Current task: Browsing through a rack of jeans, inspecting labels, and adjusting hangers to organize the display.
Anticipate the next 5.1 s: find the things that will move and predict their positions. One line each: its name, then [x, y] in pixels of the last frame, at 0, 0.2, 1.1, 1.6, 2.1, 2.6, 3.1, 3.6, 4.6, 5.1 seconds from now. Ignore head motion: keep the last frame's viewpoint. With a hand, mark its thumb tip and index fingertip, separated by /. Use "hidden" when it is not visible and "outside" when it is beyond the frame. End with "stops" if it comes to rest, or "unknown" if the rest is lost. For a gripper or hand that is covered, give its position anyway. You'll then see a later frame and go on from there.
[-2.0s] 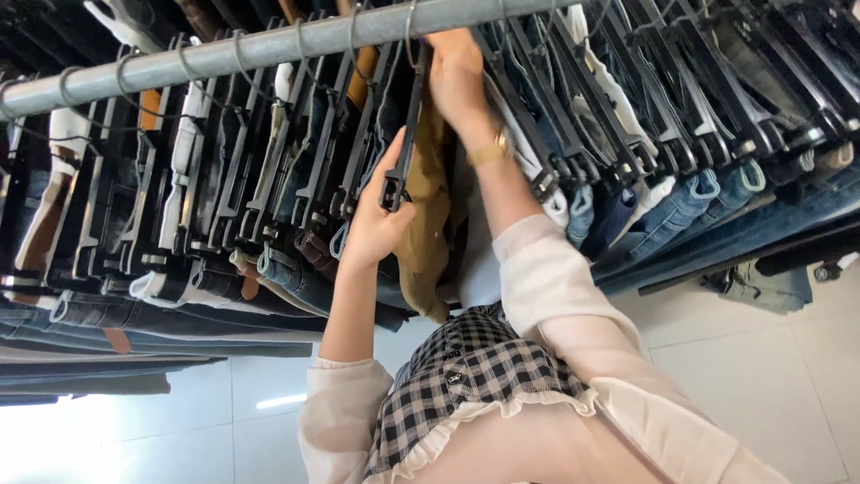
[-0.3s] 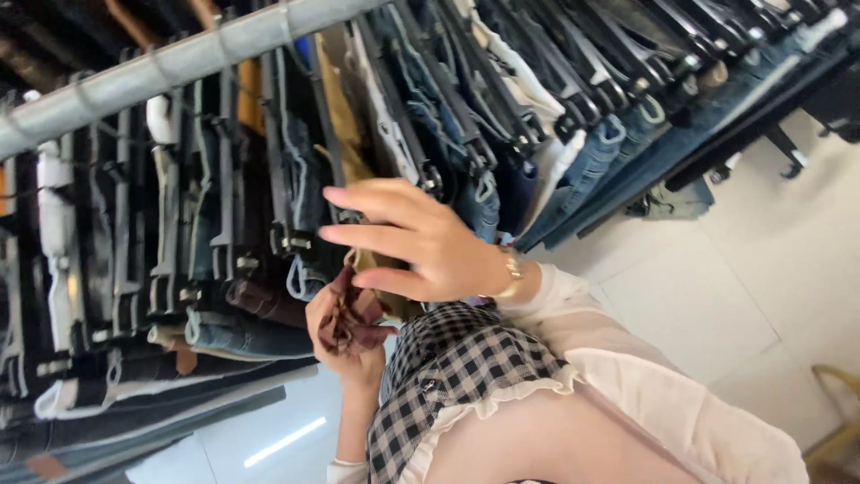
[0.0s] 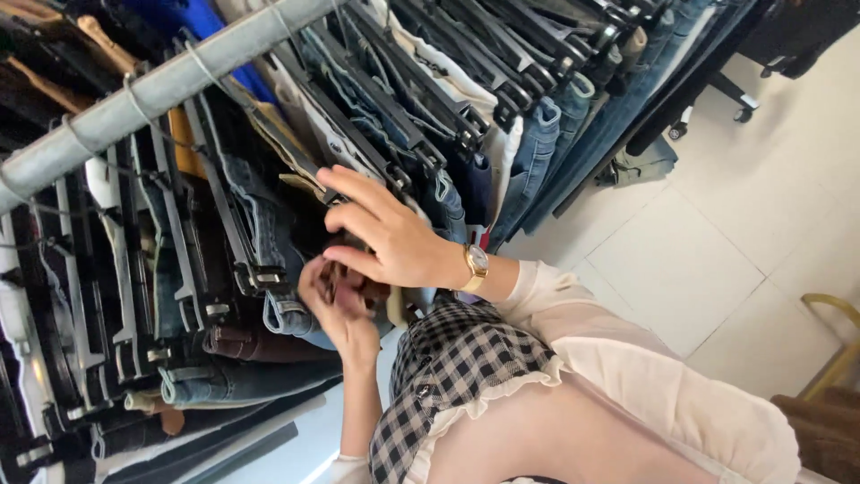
small brown cloth: [349, 288] [326, 235] [318, 165] [289, 154] [273, 148] [241, 120] [232, 97] [228, 116] [294, 171] [318, 190]
khaki trousers on black hanger: [309, 177] [310, 174] [338, 165] [322, 171] [329, 201] [326, 197] [323, 197] [327, 199] [352, 204] [365, 211]
left hand: [337, 289]/[315, 262] [330, 227]/[285, 211] [335, 181]/[325, 163] [290, 166]/[285, 152] [260, 163]/[256, 136] [248, 136]/[233, 114] [223, 104]/[220, 92] [226, 124]/[201, 94] [321, 178]/[309, 155] [331, 220]/[337, 198]
right hand: [320, 252]/[328, 227] [345, 223]/[334, 175] [353, 190]/[342, 154] [345, 194]/[332, 158] [338, 168]/[319, 146] [333, 173]/[318, 147] [330, 180]/[311, 158] [335, 174]/[317, 149] stops

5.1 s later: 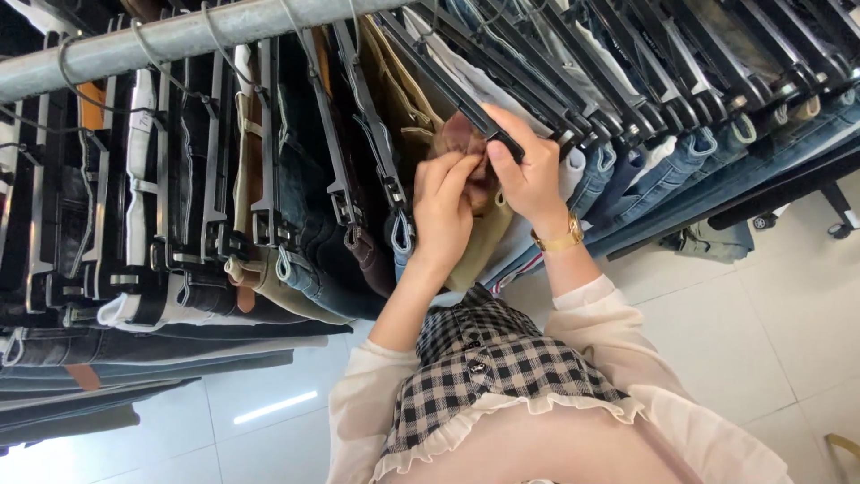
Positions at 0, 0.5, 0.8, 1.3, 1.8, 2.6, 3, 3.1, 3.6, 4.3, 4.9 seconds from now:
small brown cloth: [464, 145] [463, 257] [469, 257] [424, 261] [341, 154] [342, 178] [368, 91] [369, 80] [374, 52] [376, 27] [383, 186]
khaki trousers on black hanger: [481, 181] [449, 131] stops
blue jeans on black hanger: [383, 168] [383, 168] [383, 168] [377, 177] [352, 194] [346, 179] [354, 176] [356, 175] [360, 174] [363, 168] [369, 145]
left hand: [462, 177]/[478, 159] [449, 263]/[453, 240] [457, 270]/[447, 240] [385, 189]/[356, 134] [349, 202]/[347, 145] [335, 181]/[328, 110] [340, 186]/[337, 113] [342, 187]/[337, 114] [350, 182]/[346, 120] [354, 183]/[347, 119] [368, 214]/[337, 155]
right hand: [494, 136]/[486, 103] [453, 306]/[443, 271] [475, 268]/[453, 258] [436, 264]/[417, 254] [338, 133]/[328, 125] [342, 158]/[326, 154] [373, 70]/[366, 52] [379, 68]/[365, 49] [372, 26]/[373, 9] [384, 30]/[374, 22] [394, 185]/[386, 154]

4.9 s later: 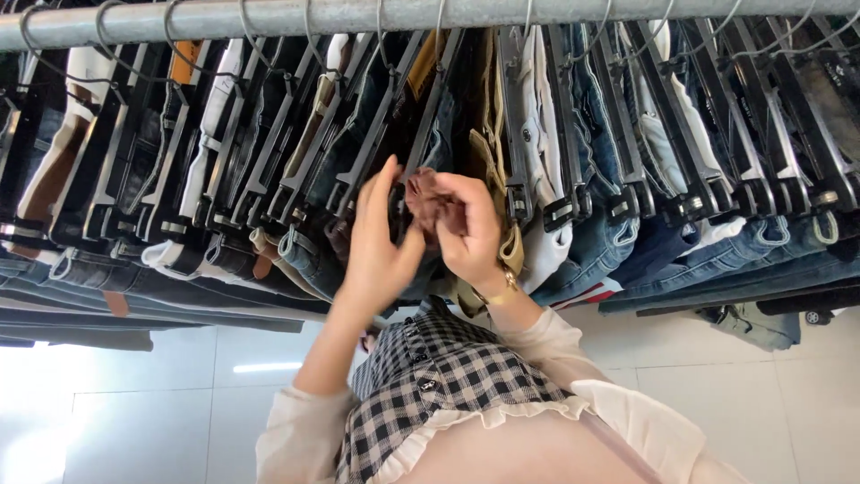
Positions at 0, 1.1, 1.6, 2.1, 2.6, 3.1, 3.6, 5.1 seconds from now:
small brown cloth: [433, 204] [451, 188] [453, 101] [454, 91] [457, 155] [439, 78] [505, 181] [369, 136]
blue jeans on black hanger: [427, 155] [455, 170] [452, 199] [436, 193] [461, 191] [447, 177] [475, 163] [448, 194]
dark brown trousers on black hanger: [360, 181] [360, 181] [360, 181] [360, 181] [360, 181] [360, 181] [360, 181] [375, 197]
left hand: [411, 228]/[396, 165] [447, 194]/[438, 192] [453, 113]/[445, 83] [436, 77]/[439, 39] [461, 163]/[485, 158] [425, 48]/[431, 51] [485, 180]/[506, 164] [358, 217]/[362, 142]
right hand: [444, 205]/[443, 175] [484, 197]/[508, 147] [500, 189]/[497, 164] [489, 194]/[483, 174] [512, 187]/[504, 172] [498, 187]/[492, 168] [515, 179]/[511, 160] [379, 129]/[356, 115]

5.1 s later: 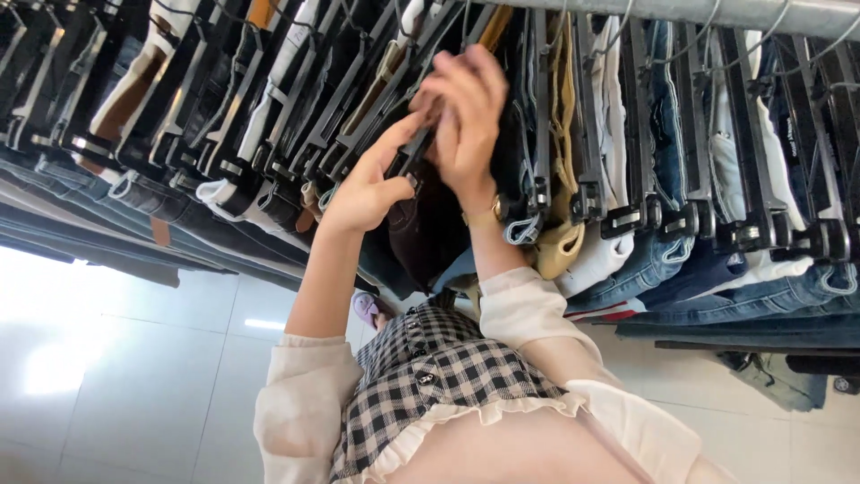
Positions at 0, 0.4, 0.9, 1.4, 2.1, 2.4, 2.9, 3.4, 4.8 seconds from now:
small brown cloth: [435, 108] [411, 157] [415, 149] [470, 56] [477, 52] [483, 30] [487, 30] [463, 75] [404, 244]
dark brown trousers on black hanger: [419, 175] [410, 164] [405, 160] [417, 163] [428, 162] [429, 158] [432, 158] [428, 156] [414, 150]
left hand: [408, 187]/[426, 114] [403, 176]/[412, 90] [395, 171]/[416, 89] [400, 178]/[425, 96] [403, 176]/[429, 95] [406, 179]/[432, 100] [409, 177]/[434, 97] [407, 176]/[429, 95] [406, 251]/[399, 242]
right hand: [447, 102]/[427, 84] [409, 165]/[400, 155] [408, 159]/[412, 142] [470, 76]/[458, 66] [484, 72]/[471, 48] [488, 43]/[489, 12] [493, 37]/[492, 11] [481, 76]/[478, 43] [427, 278]/[398, 244]

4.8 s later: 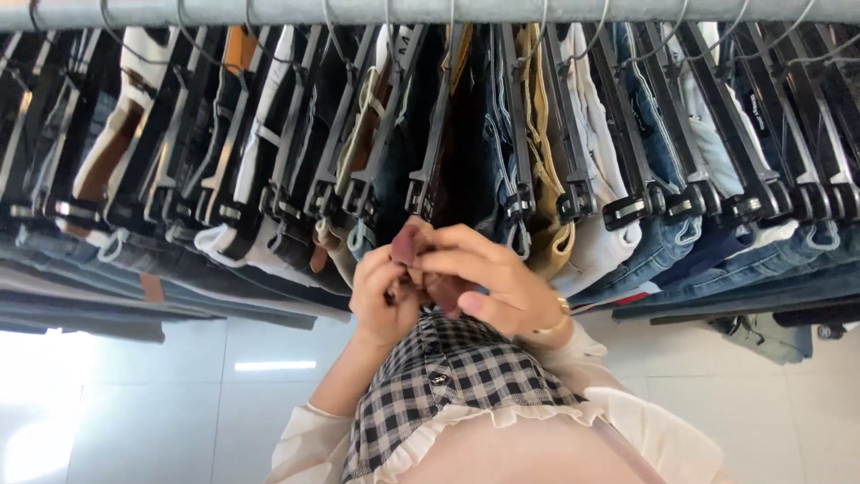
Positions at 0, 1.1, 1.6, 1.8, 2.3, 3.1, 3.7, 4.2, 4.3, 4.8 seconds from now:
small brown cloth: [425, 266] [459, 144] [465, 126] [471, 149] [470, 155] [465, 48] [461, 68] [471, 63] [467, 61] [462, 62]
dark brown trousers on black hanger: [430, 175] [448, 181] [451, 197] [456, 197] [469, 198] [448, 186] [456, 187] [454, 184] [458, 184] [461, 185]
left hand: [421, 272]/[414, 264] [457, 177]/[464, 151] [459, 153]/[466, 135] [471, 179]/[474, 165] [469, 175]/[474, 159] [455, 39]/[459, 24] [449, 53]/[457, 51] [458, 12]/[474, 3] [463, 33]/[471, 31] [453, 35]/[467, 30]
right hand: [463, 298]/[423, 268] [476, 176]/[482, 157] [488, 174]/[486, 161] [487, 169]/[489, 158] [499, 167]/[498, 160] [481, 169]/[485, 154] [481, 170]/[486, 154] [478, 170]/[479, 154] [477, 169]/[484, 154] [483, 169]/[488, 154]

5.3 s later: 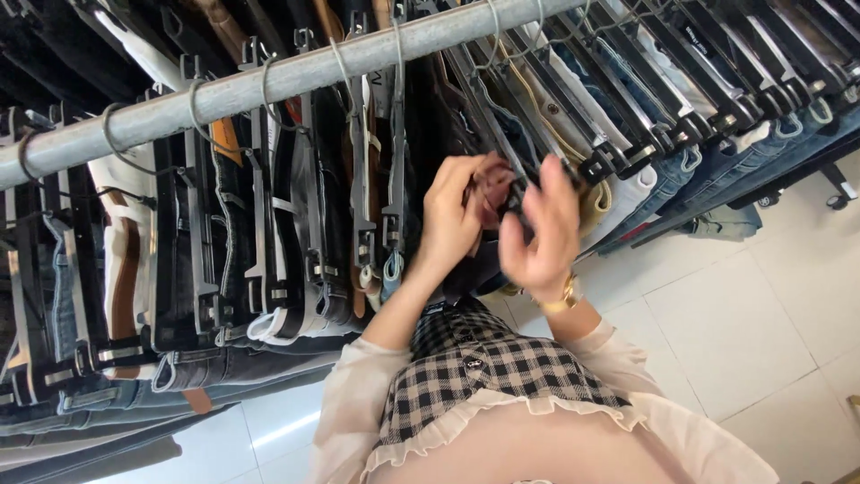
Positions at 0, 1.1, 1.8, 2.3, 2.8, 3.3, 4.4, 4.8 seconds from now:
small brown cloth: [489, 188] [410, 110] [398, 69] [409, 78] [406, 79] [404, 82] [406, 122] [398, 226]
dark brown trousers on black hanger: [494, 168] [529, 142] stops
dark teal jeans on black hanger: [395, 212] [408, 200] [406, 191] [401, 189] [400, 186] [399, 182] [401, 189] [395, 192]
left hand: [484, 177]/[493, 159] [418, 229]/[385, 183] [400, 188]/[382, 181] [387, 185]/[372, 182] [384, 188]/[369, 177] [386, 188]/[371, 172] [386, 172]/[374, 166] [396, 180]/[372, 174]
right hand: [503, 220]/[522, 189] [435, 126]/[403, 119] [416, 79]/[394, 64] [423, 97]/[416, 64] [419, 82]/[405, 75] [416, 81]/[404, 75] [417, 125]/[400, 117] [388, 199]/[380, 190]

